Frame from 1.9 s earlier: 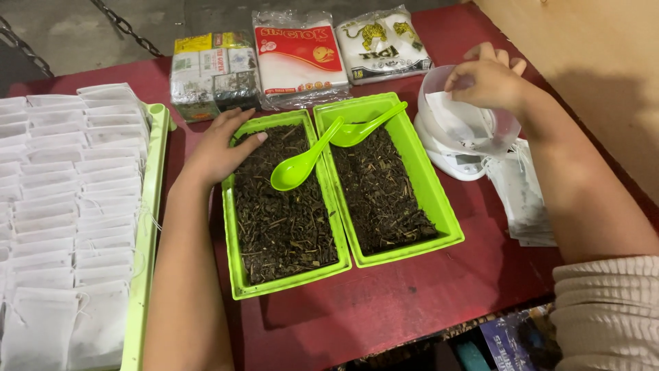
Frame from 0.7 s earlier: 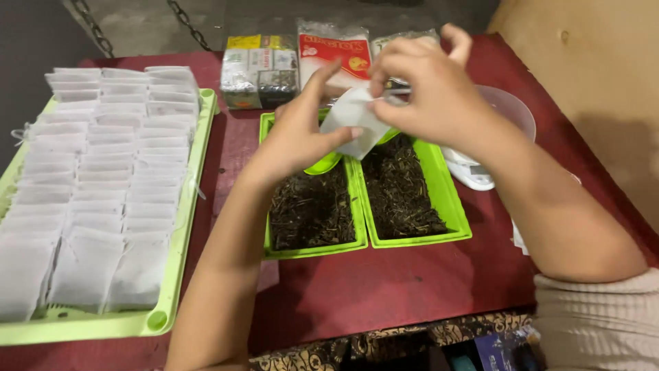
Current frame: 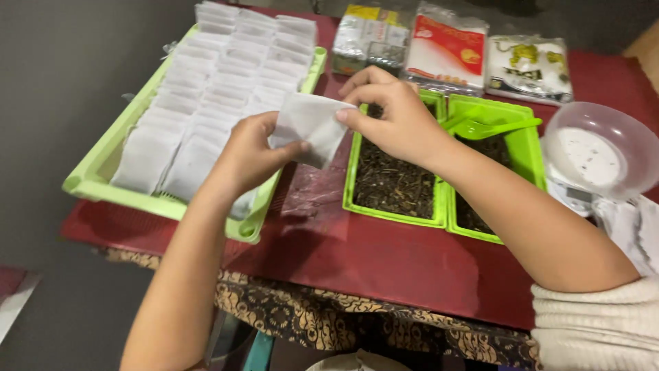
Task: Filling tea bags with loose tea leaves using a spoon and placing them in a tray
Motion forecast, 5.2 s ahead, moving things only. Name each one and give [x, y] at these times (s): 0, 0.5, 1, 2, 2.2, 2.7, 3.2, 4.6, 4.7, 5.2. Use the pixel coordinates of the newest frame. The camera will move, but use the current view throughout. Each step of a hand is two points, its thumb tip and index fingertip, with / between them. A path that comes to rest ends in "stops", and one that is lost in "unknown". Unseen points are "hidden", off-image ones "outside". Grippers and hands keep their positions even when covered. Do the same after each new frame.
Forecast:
filled white tea bag: [311, 129] [227, 174] [229, 185] stops
white drawstring tea bag: hidden hidden hidden hidden [651, 246] [651, 246] [645, 247] [451, 110] [451, 108] [445, 101]
left hand: [307, 147]/[306, 132] [215, 188]/[209, 178] [219, 205]/[194, 160] [307, 173]/[304, 121] [381, 181]/[385, 123] [471, 227]/[471, 164] [465, 224]/[465, 173] [445, 125]/[423, 118] [449, 117]/[435, 116] [456, 100]/[437, 100]
right hand: [338, 114]/[341, 118] [258, 158]/[270, 162] [260, 170]/[268, 170] [350, 158]/[336, 151] [423, 159]/[413, 142] outside [652, 228]/[651, 222] [473, 108]/[465, 93] [466, 115]/[460, 105] [470, 115]/[473, 105]

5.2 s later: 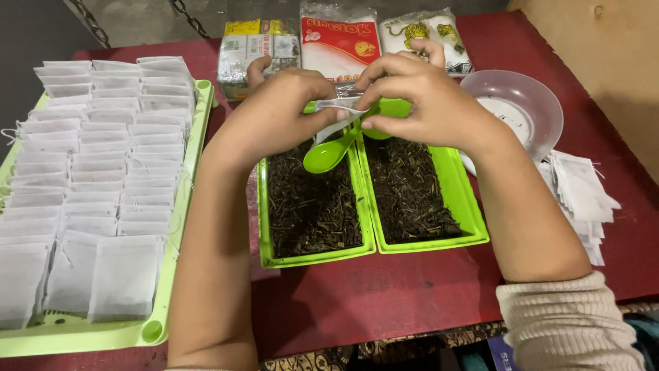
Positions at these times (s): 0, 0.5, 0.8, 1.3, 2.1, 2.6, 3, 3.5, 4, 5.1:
white drawstring tea bag: [336, 117] [346, 124] [346, 134] [362, 128] [355, 125] [358, 146] [358, 142] [355, 139] [355, 124] [356, 92]
left hand: [345, 115]/[327, 119] [340, 118]/[341, 112] [342, 120]/[339, 113] [337, 121]/[341, 119] [334, 115]/[339, 112] [360, 131]/[338, 122] [359, 125]/[349, 110] [360, 125]/[355, 106] [346, 124]/[353, 108] [359, 143]/[351, 49]
right hand: [364, 128]/[363, 116] [367, 116]/[370, 114] [366, 127]/[372, 122] [366, 126]/[374, 116] [377, 115]/[374, 113] [373, 124]/[380, 121] [371, 131]/[379, 115] [375, 124]/[385, 120] [375, 116]/[382, 116] [385, 91]/[391, 90]

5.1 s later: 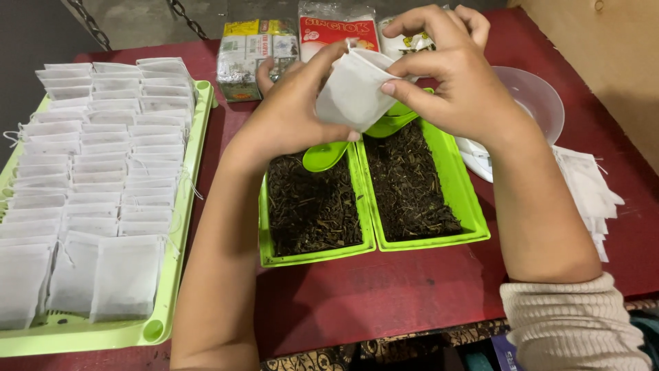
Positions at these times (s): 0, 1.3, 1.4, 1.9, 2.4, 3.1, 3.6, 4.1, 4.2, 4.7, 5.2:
white drawstring tea bag: [353, 91] [351, 118] [352, 117] [355, 119] [351, 119] [351, 128] [356, 126] [352, 76] [349, 84] [344, 88] [347, 109]
left hand: [357, 142]/[348, 48] [362, 103]/[355, 95] [364, 104]/[356, 98] [356, 108]/[351, 99] [356, 107]/[348, 101] [358, 107]/[357, 108] [359, 113]/[353, 109] [376, 137]/[342, 11] [376, 137]/[337, 11] [349, 118]/[347, 67] [351, 138]/[347, 101]
right hand: [382, 88]/[388, 88] [372, 108]/[376, 104] [368, 108]/[371, 106] [369, 113]/[376, 103] [369, 112]/[376, 101] [378, 116]/[385, 114] [382, 107]/[383, 110] [373, 94]/[381, 92] [361, 100]/[369, 101] [348, 109]/[345, 105] [351, 122]/[347, 99]

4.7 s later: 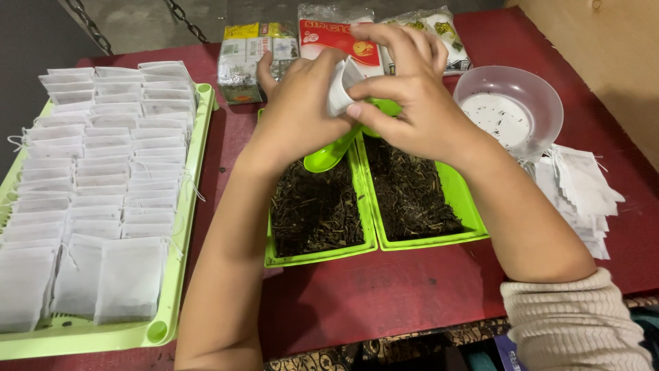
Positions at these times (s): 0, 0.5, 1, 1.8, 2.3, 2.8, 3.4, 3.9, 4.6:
white drawstring tea bag: [344, 89] [346, 110] [288, 89] [281, 88] [289, 92] [289, 92] [290, 94] [291, 96] [305, 115]
green plastic spoon: [334, 150] [334, 150] [334, 150] [320, 141] [323, 137] [326, 123] [327, 122] [332, 132] [359, 115]
left hand: [349, 119]/[346, 68] [350, 139]/[346, 102] [315, 93]/[299, 64] [308, 88]/[290, 65] [317, 93]/[298, 67] [315, 93]/[298, 67] [317, 97]/[300, 65] [316, 99]/[300, 66] [325, 132]/[321, 95]
right hand: [348, 110]/[345, 106] [351, 122]/[347, 100] [372, 116]/[371, 94] [358, 137]/[342, 127] [361, 127]/[346, 126] [363, 128]/[347, 121] [362, 114]/[354, 111] [366, 112]/[358, 111] [404, 68]/[390, 71]

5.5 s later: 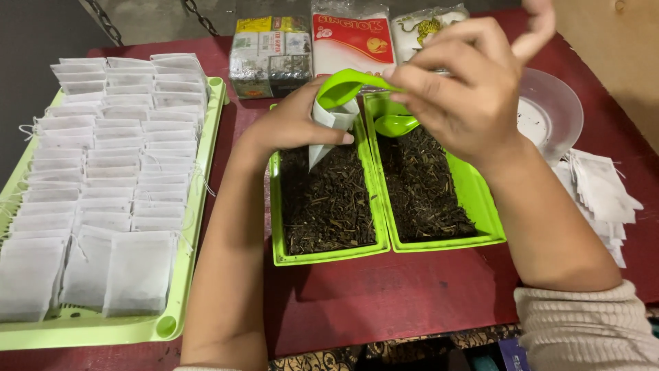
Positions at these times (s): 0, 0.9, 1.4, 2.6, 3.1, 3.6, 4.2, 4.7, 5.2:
white drawstring tea bag: [331, 128] [302, 98] [303, 98] [309, 103] [310, 105] [312, 107] [327, 121] [287, 83] [290, 82]
green plastic spoon: [358, 83] [355, 130] [349, 133] [353, 160] [353, 163] [382, 102] [355, 69] [347, 113] [349, 138]
left hand: [350, 139]/[356, 90] [327, 103]/[321, 65] [329, 104]/[322, 68] [332, 109]/[327, 75] [333, 112]/[327, 81] [333, 116]/[328, 84] [348, 133]/[352, 91] [314, 85]/[296, 51] [317, 81]/[302, 56]
right hand: [392, 95]/[391, 73] [364, 108]/[364, 103] [361, 114]/[358, 105] [375, 136]/[366, 134] [368, 125]/[364, 128] [425, 51]/[418, 52] [390, 98]/[390, 75] [362, 98]/[374, 94] [359, 115]/[364, 108]

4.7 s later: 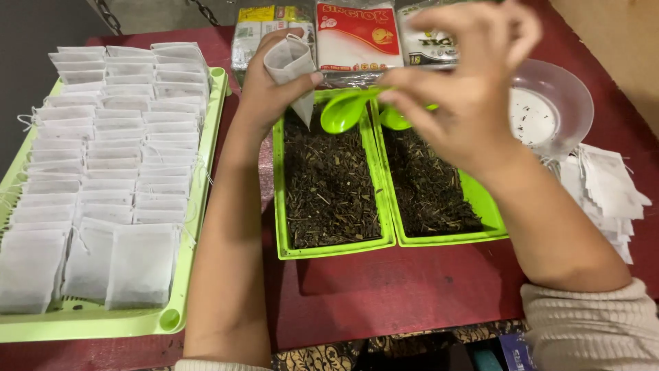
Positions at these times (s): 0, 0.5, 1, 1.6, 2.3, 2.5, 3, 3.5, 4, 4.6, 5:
white drawstring tea bag: [292, 73] [295, 73] [301, 75] [304, 79] [307, 82] [314, 88] [345, 115] [339, 113] [302, 78] [305, 79] [307, 81]
green plastic spoon: [355, 104] [357, 130] [360, 164] [365, 176] [372, 157] [379, 122] [388, 57] [368, 63] [350, 168] [366, 171] [367, 185]
left hand: [320, 76]/[302, 40] [323, 72]/[307, 46] [329, 76]/[315, 53] [332, 80]/[319, 59] [334, 83]/[323, 63] [338, 95]/[331, 68] [363, 127]/[360, 64] [360, 123]/[361, 66] [329, 79]/[315, 50] [332, 82]/[319, 60] [334, 82]/[321, 62]
right hand: [372, 89]/[384, 84] [367, 107]/[372, 99] [380, 149]/[375, 149] [380, 155]/[388, 148] [396, 106]/[394, 114] [420, 73]/[415, 75] [464, 9]/[474, 46] [405, 94]/[412, 70] [364, 135]/[362, 133] [388, 132]/[383, 132] [380, 164]/[385, 164]

